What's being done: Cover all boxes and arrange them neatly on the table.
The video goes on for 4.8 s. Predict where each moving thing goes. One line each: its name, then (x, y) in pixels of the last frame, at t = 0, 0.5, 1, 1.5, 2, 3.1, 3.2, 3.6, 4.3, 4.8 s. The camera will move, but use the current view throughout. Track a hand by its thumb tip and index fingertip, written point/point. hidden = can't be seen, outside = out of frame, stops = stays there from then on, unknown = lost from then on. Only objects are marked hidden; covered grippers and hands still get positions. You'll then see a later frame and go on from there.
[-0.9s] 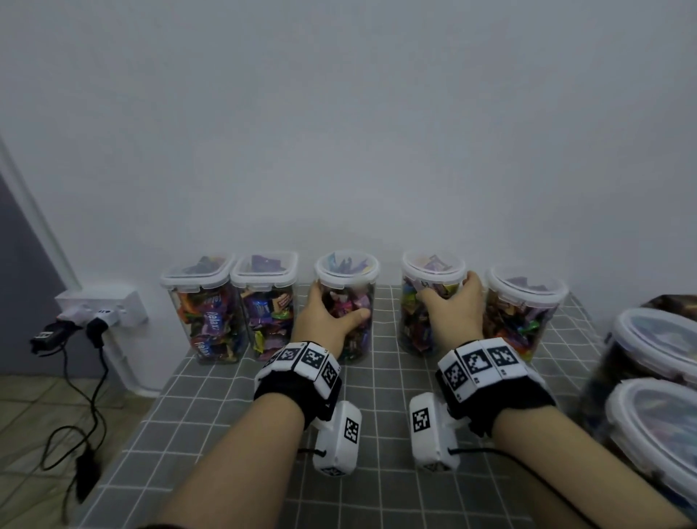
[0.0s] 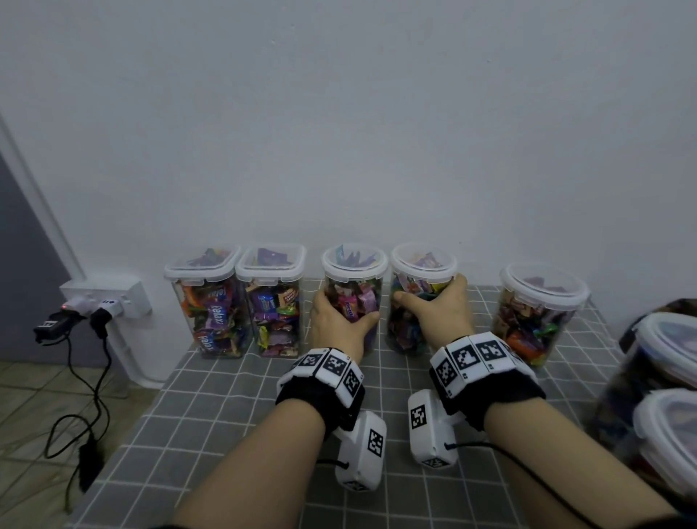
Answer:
round clear candy jar with pink and purple wrappers: (354, 298) (340, 297) stops
round clear candy jar with orange and dark wrappers: (537, 315) (537, 315) (537, 315) (537, 315) (523, 309) (486, 303) (501, 296) stops
round clear candy jar with dark and blue wrappers: (651, 376) (651, 376) (651, 376) (651, 376) (651, 376) (651, 376) (651, 376) (651, 376) (664, 387) (569, 315)
round clear candy jar with light blue wrappers: (667, 458) (667, 458) (667, 458) (667, 458) (667, 458) (667, 458) (667, 458) (622, 466) (475, 362) (483, 362)
left hand: (376, 312)/(327, 287) (360, 313)/(312, 276) (355, 311)/(317, 283) (353, 321)/(321, 294) (419, 297)/(424, 263) (436, 298)/(451, 255) (455, 322)/(466, 279) outside/(673, 476) (528, 403)/(473, 327) (527, 397)/(476, 320)
right hand: (396, 293)/(439, 276) (384, 292)/(430, 276) (393, 300)/(436, 278) (499, 302)/(585, 286) (487, 305)/(554, 301) (473, 303)/(534, 271) (492, 319)/(541, 274) outside (629, 405)/(661, 354) (536, 318)/(580, 303)

